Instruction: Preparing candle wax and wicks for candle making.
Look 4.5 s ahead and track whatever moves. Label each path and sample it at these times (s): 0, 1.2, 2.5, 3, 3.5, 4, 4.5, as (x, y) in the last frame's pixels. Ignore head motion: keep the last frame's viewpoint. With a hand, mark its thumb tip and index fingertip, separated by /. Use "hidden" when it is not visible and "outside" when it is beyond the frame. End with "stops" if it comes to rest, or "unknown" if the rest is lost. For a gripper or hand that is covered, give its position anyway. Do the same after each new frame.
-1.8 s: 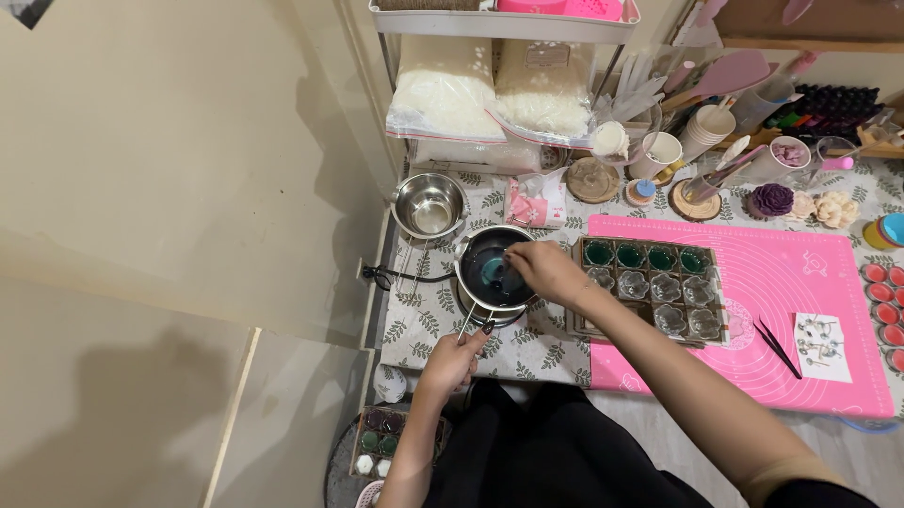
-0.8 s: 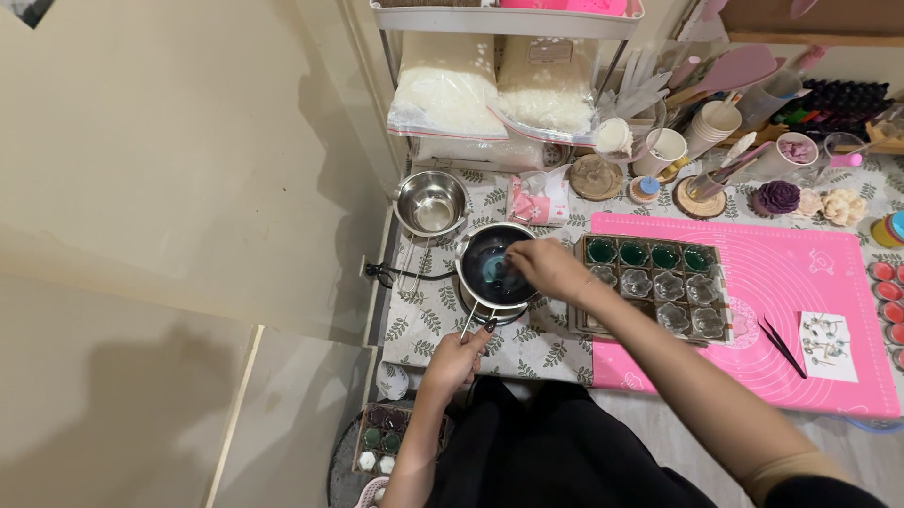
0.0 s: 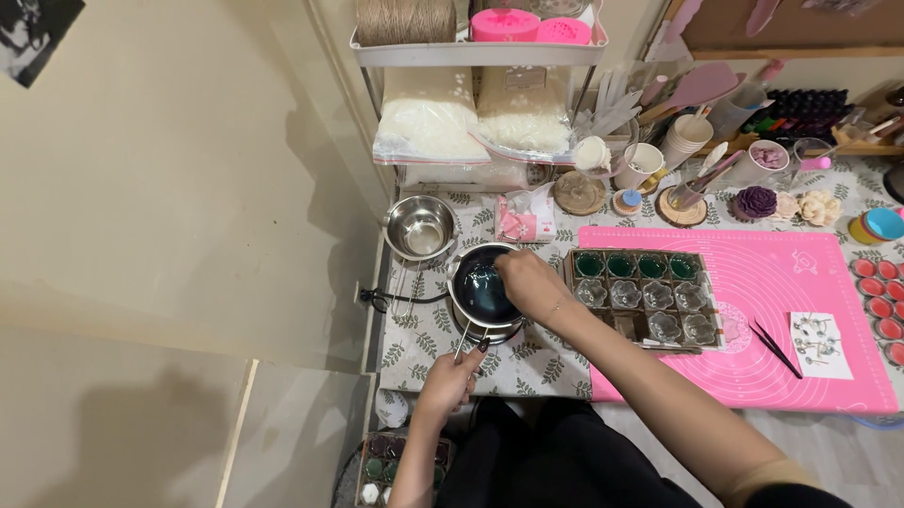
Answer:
small metal spoon: hidden (493, 282) (498, 264) (531, 275) (519, 300) (516, 301) (500, 314)
left hand: (481, 346)/(473, 375) (480, 347)/(472, 377) (482, 349)/(475, 376) (489, 368)/(490, 379) (489, 368)/(494, 379) (488, 366)/(491, 379) (483, 367)/(481, 389)
right hand: (504, 273)/(501, 273) (503, 271)/(500, 269) (513, 259)/(510, 253) (561, 277)/(549, 269) (548, 311)/(537, 301) (545, 311)/(534, 299) (532, 316)/(522, 307)

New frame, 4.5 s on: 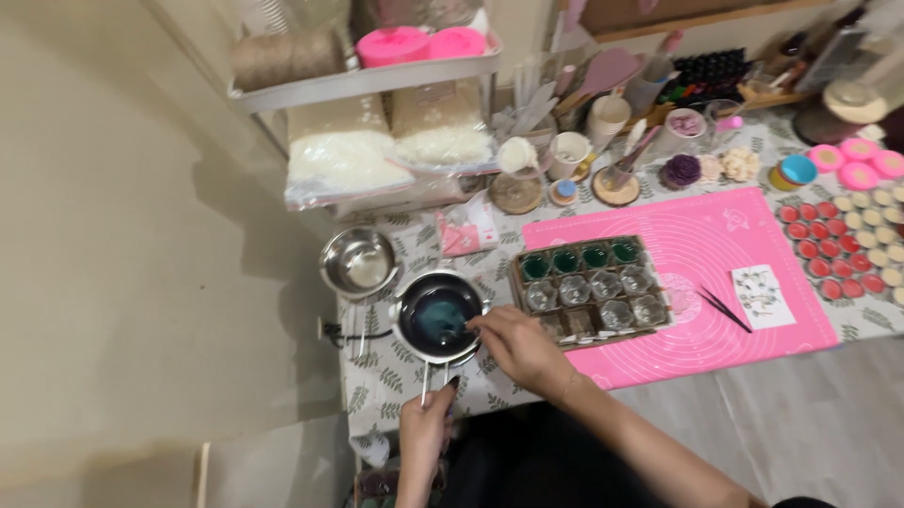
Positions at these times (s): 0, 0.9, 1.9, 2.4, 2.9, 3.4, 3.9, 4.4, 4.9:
steel melting pot with dark wax: (439, 315) (505, 255) (527, 289) (611, 257) (653, 261) (607, 328) (539, 355) (533, 325) (781, 243)
small metal spoon: (458, 333) (644, 233) (657, 282) (661, 291) stops
black tweezers: (725, 309) hidden hidden (701, 314) (711, 300) (681, 295) (637, 317) (660, 320) outside
small clear glass candle cup: (681, 301) (681, 301) (681, 301) (681, 301) (681, 301) (677, 310) (626, 338) (596, 336) (596, 336)
left hand: (451, 388)/(453, 412) (542, 331)/(548, 351) (577, 377)/(589, 398) (630, 356)/(639, 382) (697, 357)/(716, 380) (675, 403)/(700, 427) (608, 439)/(630, 471) (586, 438)/(596, 458) (786, 342)/(790, 362)
right hand: (484, 335)/(474, 327) (717, 225)/(690, 226) (709, 280)/(700, 267) (712, 326)/(720, 319) (709, 306)/(706, 311) (684, 305)/(686, 309) (643, 328)/(637, 315) (665, 328)/(654, 314) outside

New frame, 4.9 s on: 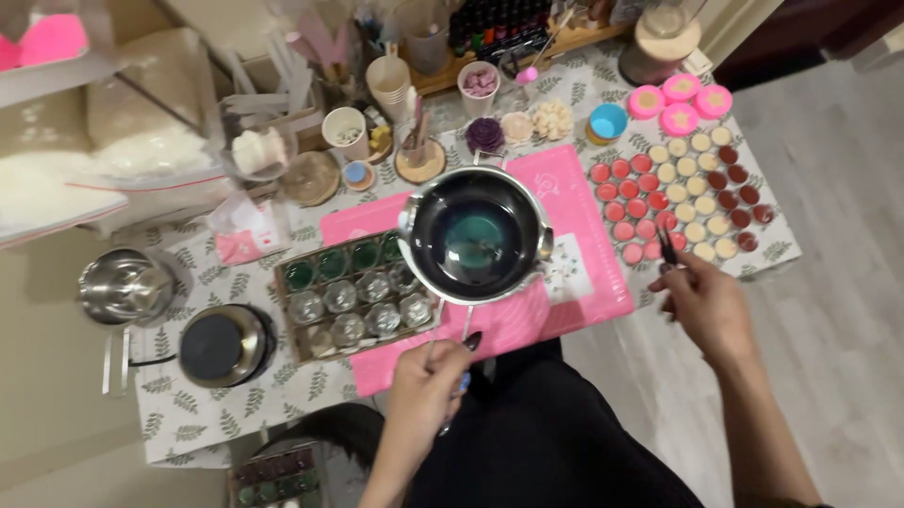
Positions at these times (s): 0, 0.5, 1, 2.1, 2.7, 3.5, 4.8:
steel melting pot with dark wax: (475, 234) (573, 207) (575, 218) (564, 233) (563, 234) (559, 236) (505, 237)
black tweezers: (667, 250) (661, 209) (628, 215) (599, 226) (595, 227) (623, 201) (606, 290)
short wick with metal tab: hidden hidden hidden (586, 242) (580, 237) (593, 214) (585, 295)
left hand: (465, 353)/(460, 378) (585, 304)/(586, 336) (595, 310)/(598, 339) (582, 325)/(585, 353) (584, 324)/(584, 356) (578, 324)/(581, 360) (529, 320)/(537, 353)
right hand: (669, 273)/(662, 263) (702, 217)/(694, 195) (657, 220)/(633, 203) (628, 233)/(607, 225) (620, 235)/(605, 226) (637, 206)/(630, 197) (617, 293)/(612, 287)

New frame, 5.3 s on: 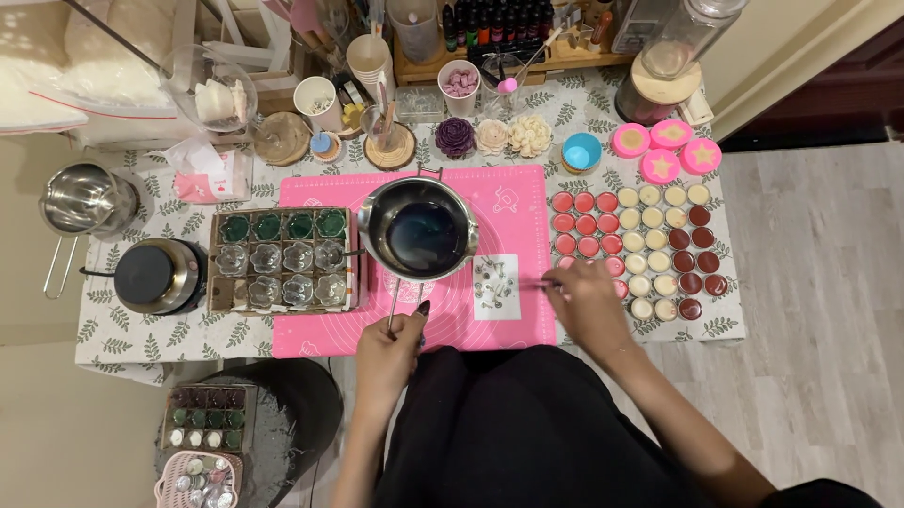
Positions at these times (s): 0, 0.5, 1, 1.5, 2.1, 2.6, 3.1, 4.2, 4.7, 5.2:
steel melting pot with dark wax: (418, 227) (437, 240) (444, 241) (448, 239) (449, 237) (444, 240) (440, 248) (423, 237) stops
black tweezers: (538, 284) (478, 234) (472, 229) (471, 227) (469, 225) (463, 227) (462, 237) (522, 306) (521, 314) (529, 320)
short wick with metal tab: hidden hidden hidden hidden (452, 227) (446, 226) (439, 234) (498, 297) (496, 303) (502, 309)
left hand: (419, 313)/(415, 348) (433, 326)/(427, 359) (440, 332)/(432, 363) (440, 329)/(429, 361) (441, 328)/(434, 358) (439, 327)/(430, 361) (433, 334)/(426, 366) (398, 315)/(387, 342) (401, 322)/(387, 349) (400, 321)/(383, 351)
right hand: (548, 289)/(547, 278) (497, 240)/(493, 225) (487, 239)/(480, 230) (490, 232)/(485, 224) (482, 229)/(475, 220) (478, 234)/(475, 222) (479, 247)/(475, 231) (533, 314)/(536, 305) (531, 323)/(534, 312) (537, 330)/(540, 320)

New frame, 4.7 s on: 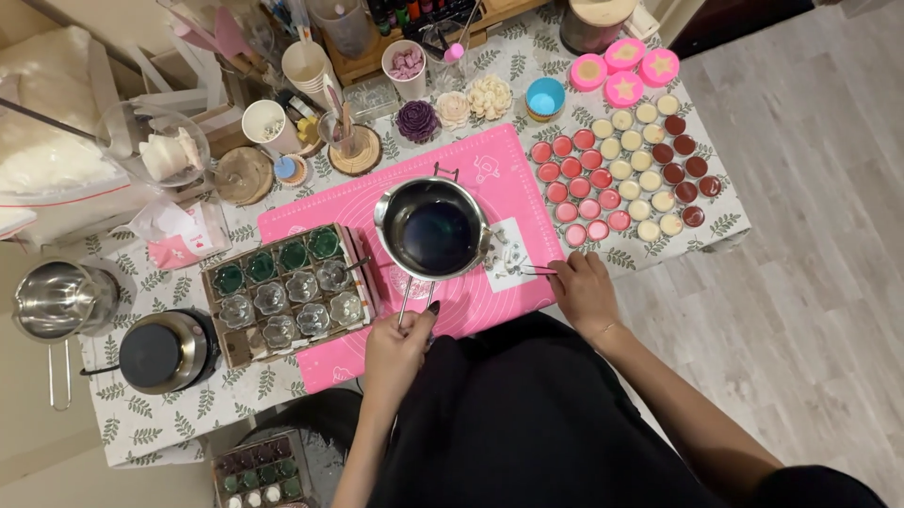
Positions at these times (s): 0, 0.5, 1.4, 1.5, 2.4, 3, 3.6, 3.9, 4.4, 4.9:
right hand: (552, 277)/(552, 266) (560, 282)/(560, 271) (555, 278)/(556, 274) (555, 279)/(556, 275) (553, 265)/(556, 266) (551, 256)/(554, 255) (551, 259)/(553, 253) (552, 260)/(551, 255) (547, 267)/(548, 264) (546, 272)/(546, 269)

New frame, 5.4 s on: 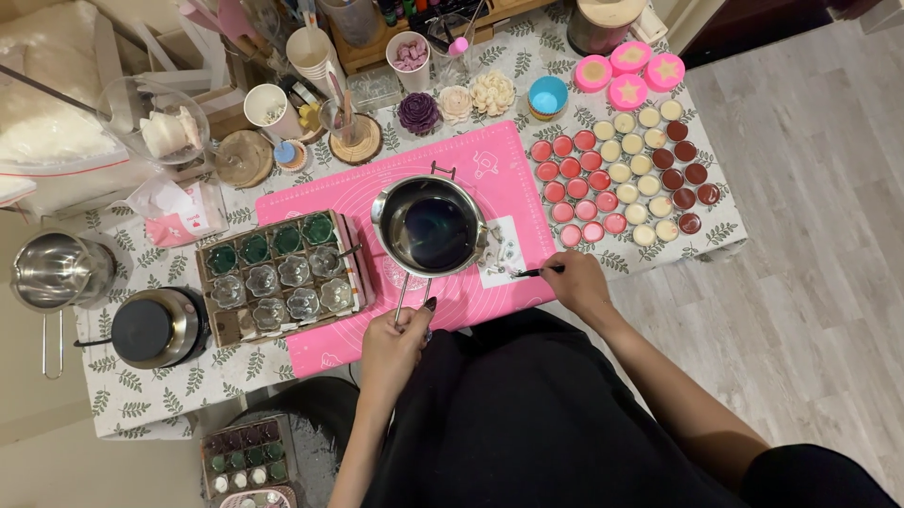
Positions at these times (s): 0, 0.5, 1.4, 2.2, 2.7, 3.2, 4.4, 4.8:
steel melting pot with dark wax: (428, 226) (424, 224) (417, 221) stops
black tweezers: (535, 272) (540, 239) (523, 198) (449, 220) (431, 235) (439, 210) (428, 210) (448, 190)
short wick with metal tab: hidden hidden hidden hidden hidden (416, 227) (403, 223) (426, 201)
right hand: (544, 271)/(544, 269) (546, 240)/(548, 237) (529, 208)/(530, 196) (456, 224)/(452, 216) (438, 237)/(435, 229) (447, 214)/(444, 206) (437, 208)/(435, 200) (461, 186)/(460, 181)

